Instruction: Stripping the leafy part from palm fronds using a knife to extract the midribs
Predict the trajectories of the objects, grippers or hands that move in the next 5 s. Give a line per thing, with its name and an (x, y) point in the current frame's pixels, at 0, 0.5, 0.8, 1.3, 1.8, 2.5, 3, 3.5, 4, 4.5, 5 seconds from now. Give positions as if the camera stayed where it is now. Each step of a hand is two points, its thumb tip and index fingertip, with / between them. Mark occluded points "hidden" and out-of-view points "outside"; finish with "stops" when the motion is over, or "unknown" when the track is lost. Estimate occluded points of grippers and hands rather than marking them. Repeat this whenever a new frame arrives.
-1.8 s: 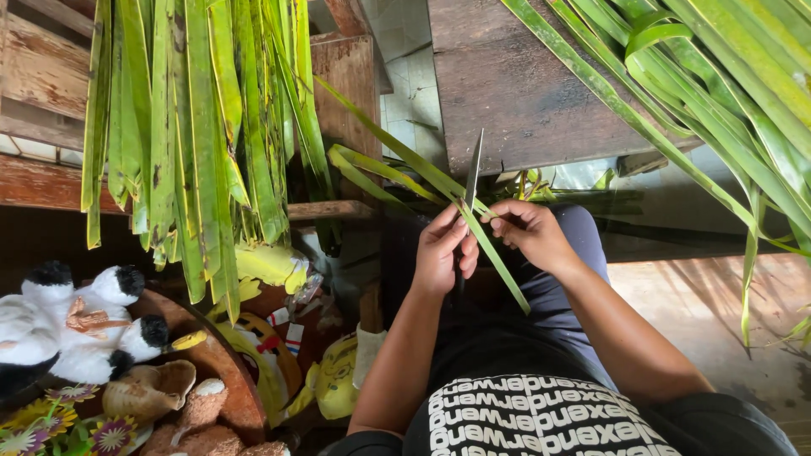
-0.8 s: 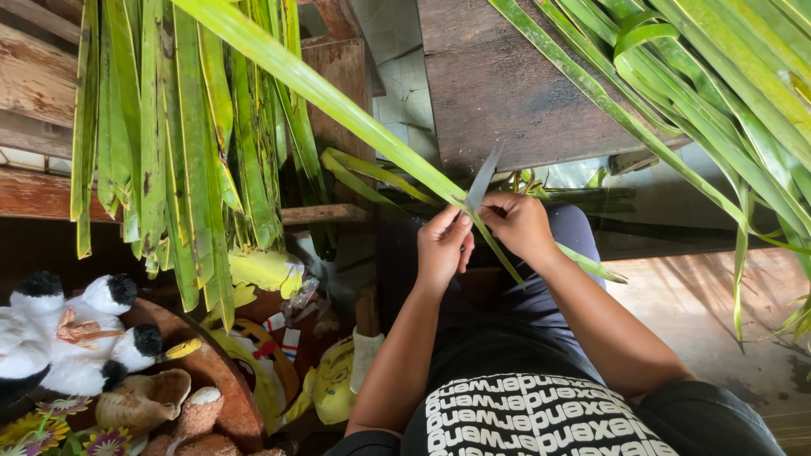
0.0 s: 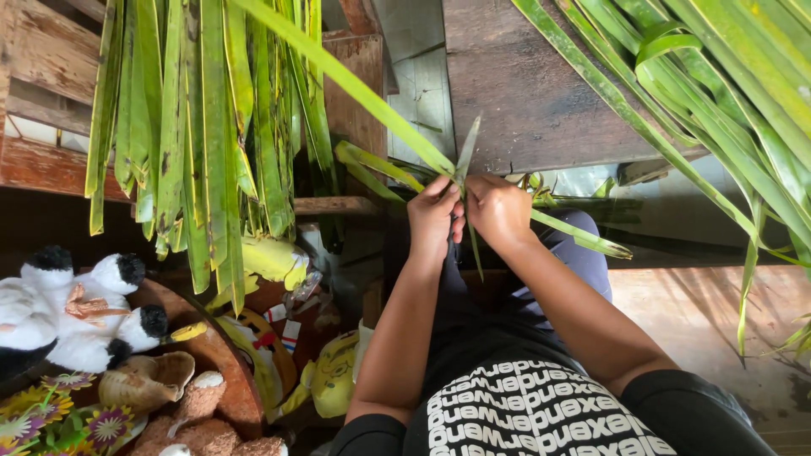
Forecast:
black-handled knife: (459, 184) (528, 162) (544, 158) (544, 168) (559, 176) (572, 166) (575, 169) (575, 121) (532, 133) (483, 146) (488, 167)
palm leaflet with thin midrib: (446, 168) (519, 144) (535, 139) (563, 147) (587, 151) (585, 165) (588, 166) (585, 175) (606, 135) (650, 171) (520, 173)
long yellow-green leaf strip: hidden hidden hidden hidden hidden hidden hidden hidden (502, 29) (507, 61) (518, 85)
left hand: (455, 186)/(449, 173) (527, 162)/(529, 152) (541, 157)/(548, 150) (542, 169)/(544, 150) (561, 183)/(562, 161) (571, 176)/(566, 161) (578, 174)/(570, 159) (575, 143)/(573, 130) (567, 165)/(569, 156) (483, 157)/(467, 137) (488, 181)/(481, 149)
right hand: (471, 190)/(468, 190) (529, 175)/(538, 173) (540, 173)/(555, 173) (569, 157)/(566, 155) (594, 162)/(591, 162) (585, 178)/(577, 183) (587, 176)/(583, 180) (586, 181)/(586, 179) (563, 119)/(576, 112) (577, 144)/(589, 128) (506, 187)/(511, 165)

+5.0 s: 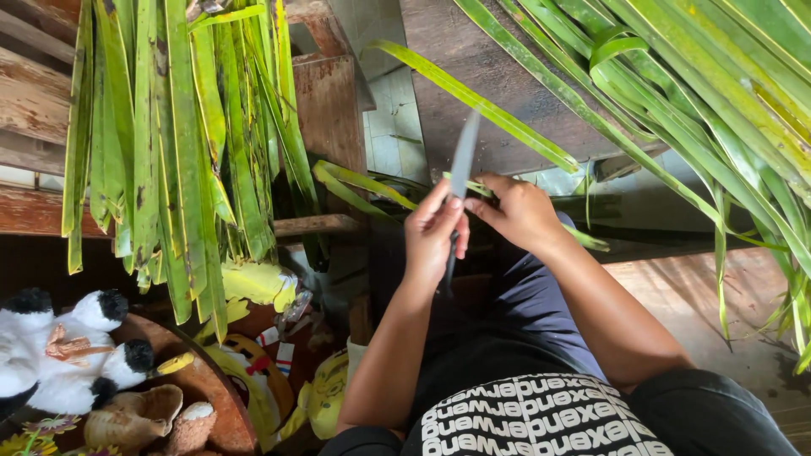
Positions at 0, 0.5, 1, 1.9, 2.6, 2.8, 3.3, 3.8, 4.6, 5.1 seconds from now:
black-handled knife: (456, 190) (460, 211) (473, 222) (469, 224) (452, 214) (465, 221) (459, 212) (444, 201) stops
palm leaflet with thin midrib: (488, 193) (471, 206) (468, 205) (468, 209) (465, 209) (468, 211) (467, 212) (455, 203) stops
left hand: (457, 203)/(447, 173) (458, 227)/(450, 198) (472, 238)/(465, 201) (469, 234)/(464, 206) (454, 226)/(445, 198) (466, 232)/(458, 202) (458, 224)/(450, 199) (445, 215)/(434, 192) (446, 219)/(435, 192) (443, 214)/(431, 186)
right hand: (476, 207)/(479, 186) (485, 217)/(481, 222) (485, 217)/(481, 224) (481, 215)/(484, 215) (476, 221)/(475, 217) (478, 216)/(477, 213) (472, 211)/(473, 214) (463, 208)/(463, 212) (458, 213)/(453, 208) (454, 208)/(451, 202)

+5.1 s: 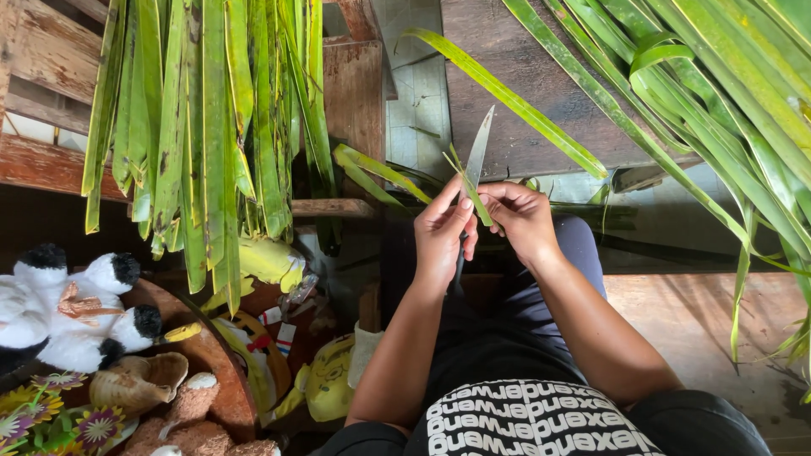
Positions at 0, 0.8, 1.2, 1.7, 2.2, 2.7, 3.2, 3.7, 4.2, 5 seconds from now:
black-handled knife: (468, 190) (430, 166) (469, 197) (491, 210) (491, 213) (470, 199) (485, 211) (457, 185) (475, 197) (451, 183)
left hand: (469, 202)/(459, 173) (432, 179)/(418, 152) (474, 204)/(465, 169) (490, 222)/(486, 184) (491, 225)/(485, 187) (469, 208)/(464, 177) (488, 216)/(481, 180) (456, 197)/(447, 167) (475, 206)/(465, 172) (452, 193)/(440, 163)
right hand: (479, 198)/(477, 191) (488, 205)/(484, 192) (483, 207)/(482, 191) (500, 210)/(495, 199) (498, 210)/(494, 202) (491, 211)/(486, 205) (493, 209)/(490, 206) (486, 214)/(483, 209) (485, 203)/(480, 197) (485, 208)/(479, 199)

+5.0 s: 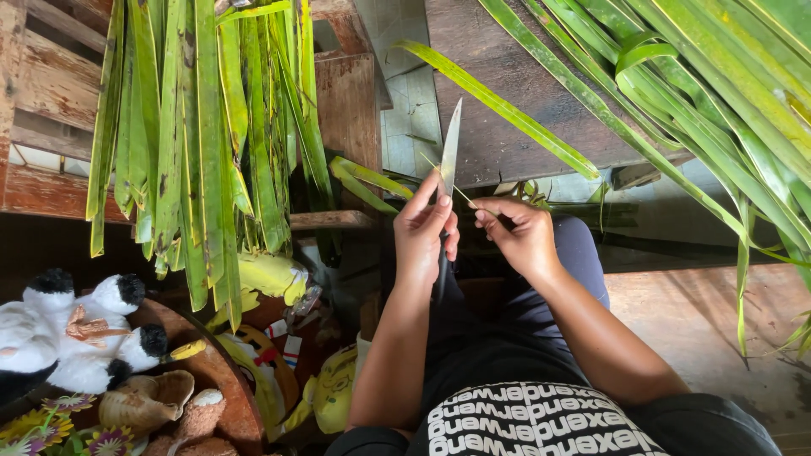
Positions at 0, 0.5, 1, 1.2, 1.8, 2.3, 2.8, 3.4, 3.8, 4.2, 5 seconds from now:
black-handled knife: (445, 190) (421, 186) (478, 213) (467, 206) (458, 203) (442, 199) (460, 203) (435, 196) (457, 202) (487, 223) (485, 216)
palm leaflet with thin midrib: (468, 200) (479, 200) (490, 200) (486, 200) (491, 202) (494, 200) (485, 205) (477, 204) (471, 199) (468, 191) (467, 192)
left hand: (446, 200)/(433, 172) (421, 193)/(407, 165) (481, 221)/(471, 188) (468, 213)/(458, 181) (459, 208)/(447, 180) (443, 205)/(429, 176) (461, 211)/(451, 181) (435, 204)/(419, 175) (458, 213)/(447, 183) (487, 235)/(478, 200) (484, 225)/(479, 197)
right hand: (479, 214)/(473, 205) (488, 209)/(483, 204) (495, 206)/(490, 200) (492, 208)/(487, 202) (494, 203)/(494, 212) (500, 203)/(500, 210) (488, 213)/(489, 196) (492, 219)/(491, 217) (487, 218)/(485, 214) (496, 214)/(492, 217) (495, 213)/(494, 211)

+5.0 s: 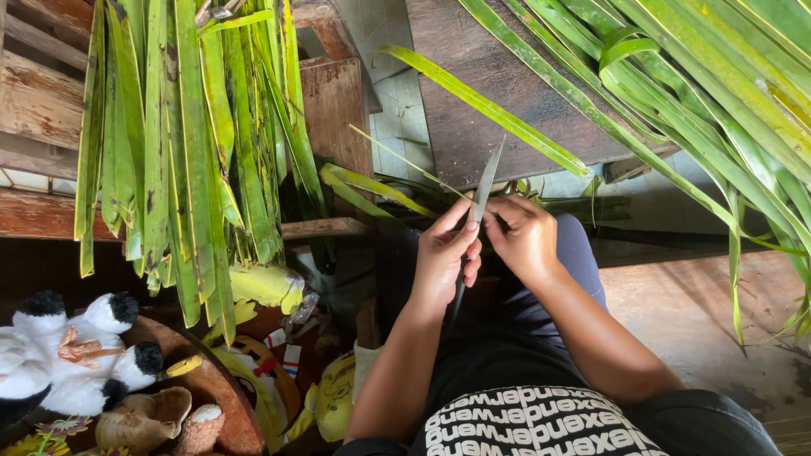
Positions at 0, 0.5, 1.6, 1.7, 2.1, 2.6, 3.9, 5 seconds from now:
black-handled knife: (475, 215) (476, 218) (452, 203) (450, 202) (431, 197) (478, 215) (462, 208) (449, 207)
left hand: (475, 224)/(469, 196) (476, 226)/(470, 197) (449, 206)/(443, 183) (451, 205)/(442, 181) (429, 198)/(417, 177) (478, 224)/(472, 189) (464, 212)/(455, 185) (451, 211)/(438, 178)

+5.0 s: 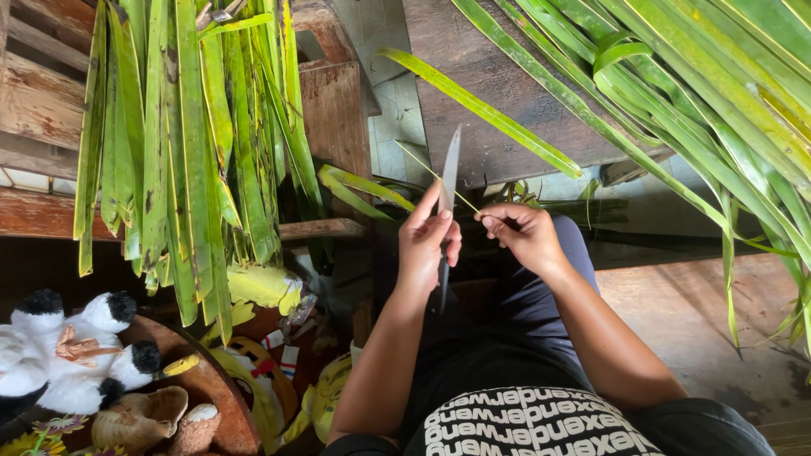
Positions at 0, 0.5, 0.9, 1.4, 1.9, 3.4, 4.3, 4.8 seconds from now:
black-handled knife: (446, 209) (462, 223) (453, 216) (455, 216) (450, 210) (455, 215) (482, 232) (477, 226)
palm leaflet with thin midrib: (460, 198) (456, 190) (462, 203) (468, 207) (467, 203) (471, 204) stops
left hand: (448, 213)/(434, 180) (464, 226)/(456, 194) (457, 220)/(446, 188) (458, 219)/(447, 189) (455, 215)/(443, 184) (458, 221)/(447, 188) (483, 240)/(476, 201) (477, 236)/(472, 204)

